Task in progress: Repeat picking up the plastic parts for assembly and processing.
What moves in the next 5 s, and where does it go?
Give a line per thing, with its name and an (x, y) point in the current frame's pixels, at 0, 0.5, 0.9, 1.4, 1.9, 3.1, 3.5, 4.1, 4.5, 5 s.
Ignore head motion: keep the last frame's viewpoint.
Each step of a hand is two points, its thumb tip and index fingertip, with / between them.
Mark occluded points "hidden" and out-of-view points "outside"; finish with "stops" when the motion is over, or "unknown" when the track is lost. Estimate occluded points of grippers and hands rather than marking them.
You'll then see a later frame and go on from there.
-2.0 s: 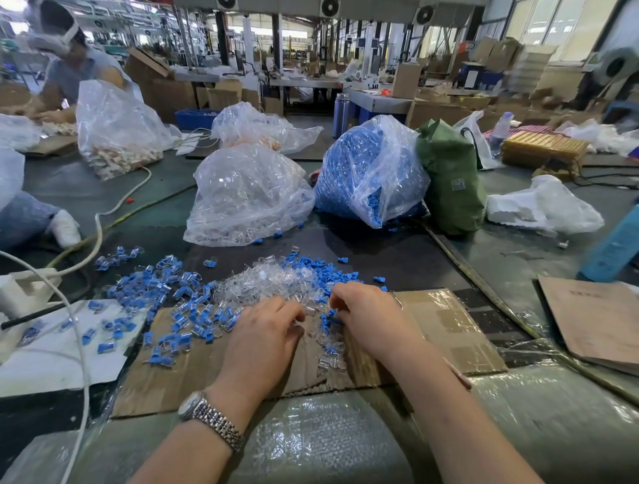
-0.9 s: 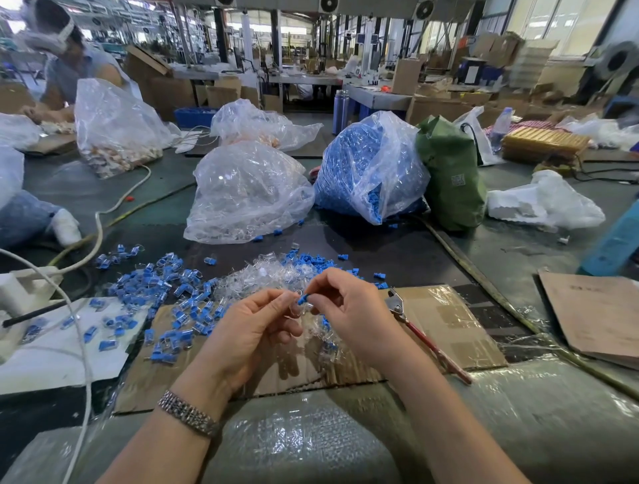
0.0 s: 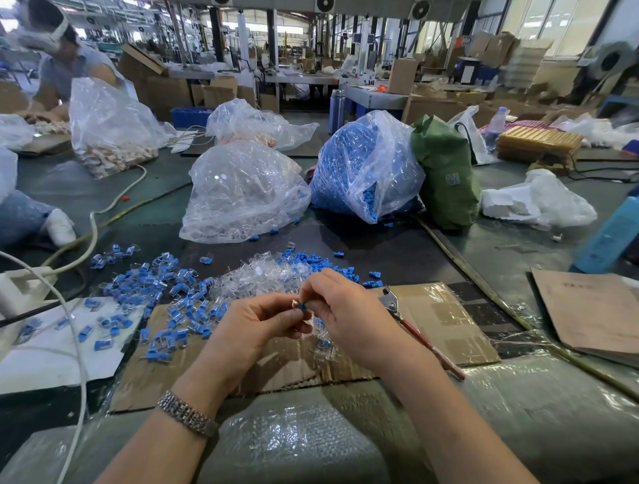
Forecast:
pliers with red and yellow handles: (409, 329) (391, 328) (379, 317) (325, 334) (331, 322) (408, 331) stops
small blue plastic part: (302, 305) (302, 300) (296, 293) (293, 296) (280, 286) hidden hidden hidden hidden hidden
small blue plastic part: hidden hidden hidden hidden hidden hidden hidden (309, 298) (301, 304) (298, 311)
small clear plastic part: hidden hidden hidden hidden hidden hidden (284, 312) (295, 304) (295, 305) (293, 310)
left hand: (299, 318)/(308, 304) (296, 312)/(304, 299) (289, 305)/(297, 293) (291, 309)/(297, 296) (279, 298)/(280, 288) (283, 316)/(278, 321) (287, 316)/(289, 308) (285, 310)/(293, 301) (292, 312)/(301, 306) (294, 321)/(301, 309)
right hand: (307, 298)/(304, 303) (368, 337)/(401, 326) (363, 316)/(370, 328) (308, 333)/(326, 349) (310, 318)/(333, 338) (370, 301)/(365, 300) (326, 292)/(326, 295) (318, 298)/(313, 293) (308, 303)/(306, 301) (303, 308)/(300, 307)

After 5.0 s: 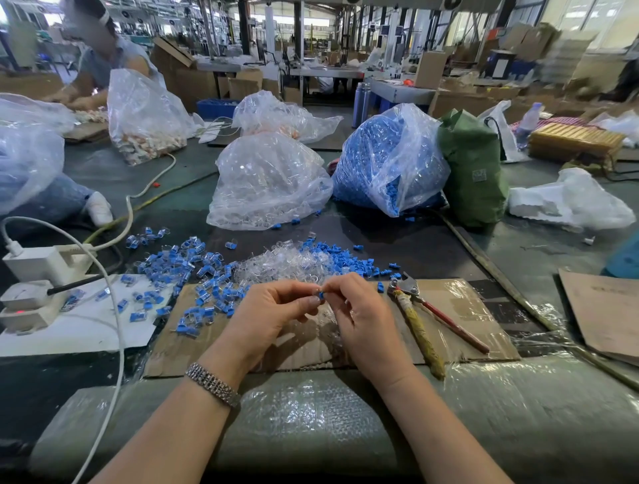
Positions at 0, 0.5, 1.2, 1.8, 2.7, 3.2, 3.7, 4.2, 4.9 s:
pliers with red and yellow handles: (421, 312) (411, 304) (343, 315) (335, 313) (437, 314) stops
small blue plastic part: (321, 295) (317, 285) (310, 277) (304, 276) hidden hidden hidden hidden hidden
left hand: (317, 304)/(323, 294) (311, 295)/(318, 286) (308, 286)/(311, 275) (303, 286)/(307, 275) (272, 291)/(272, 289) (300, 297)/(298, 294) (305, 295)/(311, 269) (319, 298)/(317, 265) (312, 299)/(318, 290)
right hand: (325, 293)/(322, 292) (405, 311)/(428, 304) (329, 319)/(339, 330) (307, 299)/(327, 327) (377, 277)/(391, 270) (380, 278)/(373, 284) (343, 277)/(343, 278) (326, 285)/(323, 283) (325, 291)/(321, 287)

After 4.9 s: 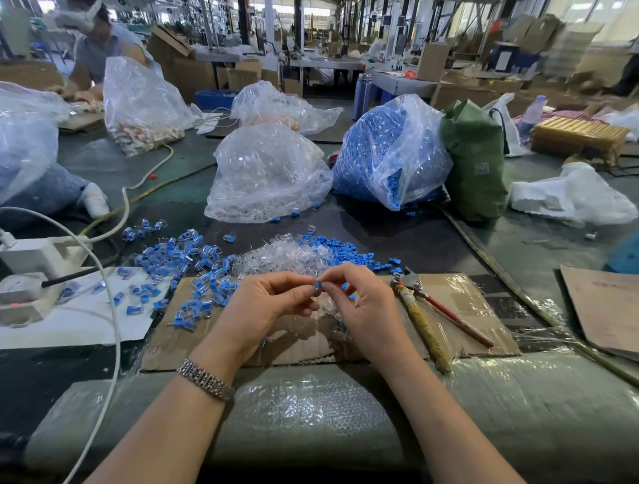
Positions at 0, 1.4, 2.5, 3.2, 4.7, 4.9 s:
pliers with red and yellow handles: (425, 308) (406, 284) (335, 307) (395, 293) (424, 307) (424, 307)
small blue plastic part: (318, 285) (310, 273) (307, 272) hidden hidden hidden
small clear plastic part: (313, 286) (301, 271) hidden hidden hidden hidden
left hand: (312, 293)/(318, 285) (302, 281)/(306, 272) (309, 280)/(310, 272) (241, 280)/(249, 278) (313, 289)/(314, 285) (314, 289)/(312, 289)
right hand: (324, 286)/(321, 282) (400, 291)/(411, 303) (309, 297)/(331, 324) (380, 294)/(409, 286) (348, 294)/(350, 297) (346, 296)/(348, 299)

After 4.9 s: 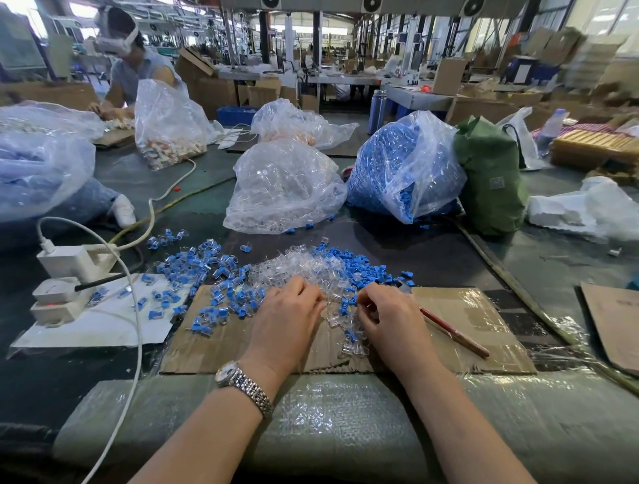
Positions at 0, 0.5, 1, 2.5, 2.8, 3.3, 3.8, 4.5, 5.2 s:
pliers with red and yellow handles: (435, 320) (435, 320) (435, 320) (402, 307) (389, 288) (333, 307) (327, 309) (374, 295) (404, 309)
small blue plastic part: hidden (344, 294) (338, 297) (312, 286) (309, 280) (310, 281) (308, 285) hidden hidden
small clear plastic part: hidden (329, 286) (334, 296) (305, 286) hidden hidden hidden hidden hidden
left hand: (326, 300)/(323, 299) (321, 286)/(329, 283) (329, 293)/(338, 300) (308, 297)/(313, 290) (303, 292)/(308, 281) (307, 291)/(312, 278) (308, 293)/(316, 283) (243, 284)/(242, 280) (295, 300)/(292, 299)
right hand: (357, 307)/(358, 310) (354, 295)/(352, 295) (350, 297)/(348, 297) (406, 313)/(422, 304) (382, 300)/(394, 311) (329, 320)/(332, 329) (310, 307)/(329, 334) (369, 298)/(398, 294) (367, 291)/(354, 295)

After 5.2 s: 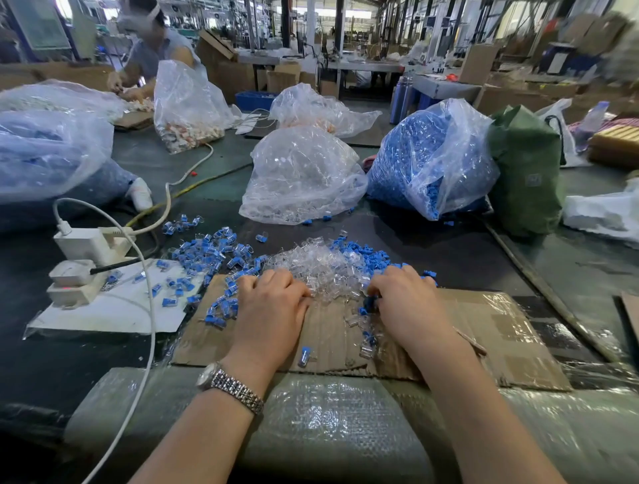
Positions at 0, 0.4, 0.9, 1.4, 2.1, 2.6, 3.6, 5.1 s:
pliers with red and yellow handles: (461, 337) (461, 337) (461, 337) (461, 337) (461, 337) (461, 337) (366, 307) (416, 288)
small blue plastic part: hidden hidden (355, 281) (342, 284) (337, 293) (335, 295) (325, 272) hidden
small clear plastic part: hidden hidden (323, 279) (336, 285) (333, 292) (330, 294) hidden hidden
left hand: (311, 297)/(309, 295) (308, 293)/(311, 285) (318, 287)/(323, 275) (331, 288)/(339, 283) (331, 299)/(338, 291) (332, 304)/(340, 295) (321, 282)/(327, 271) (265, 268)/(268, 255)
right hand: (388, 291)/(373, 295) (380, 289)/(371, 288) (356, 286)/(354, 278) (352, 284)/(345, 279) (343, 292)/(340, 291) (337, 297)/(333, 289) (354, 320)/(366, 334) (397, 293)/(424, 300)

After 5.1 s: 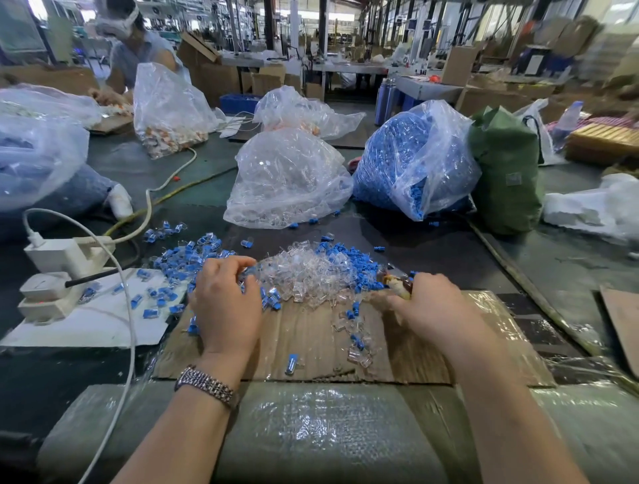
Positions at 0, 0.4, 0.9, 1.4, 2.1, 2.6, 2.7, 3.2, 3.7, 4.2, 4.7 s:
pliers with red and yellow handles: (401, 290) (426, 315) (426, 315) (426, 315) (426, 315) (426, 315) (426, 315) (426, 315) (424, 313) (404, 290) (350, 312)
small blue plastic part: hidden hidden hidden (329, 283) (323, 293) (322, 297) (323, 295) (325, 297) (321, 294) (318, 285) (315, 278)
small clear plastic part: hidden hidden hidden (323, 286) (319, 292) (318, 298) (318, 296) (321, 297) (315, 294) (310, 284) hidden
left hand: (249, 275)/(253, 261) (312, 300)/(315, 293) (322, 308)/(318, 306) (319, 293)/(316, 292) (320, 303)/(325, 293) (317, 308)/(324, 299) (317, 307)/(324, 295) (320, 307)/(329, 298) (316, 303)/(323, 295) (312, 295)/(318, 286) (311, 289)/(314, 276)
right hand: (384, 295)/(411, 301) (365, 287)/(374, 287) (359, 297)/(353, 295) (336, 285)/(332, 282) (328, 293)/(327, 293) (324, 299)/(323, 297) (325, 302)/(324, 294) (327, 301)/(327, 297) (370, 291)/(399, 275) (400, 303)/(410, 313) (344, 327)/(346, 339)

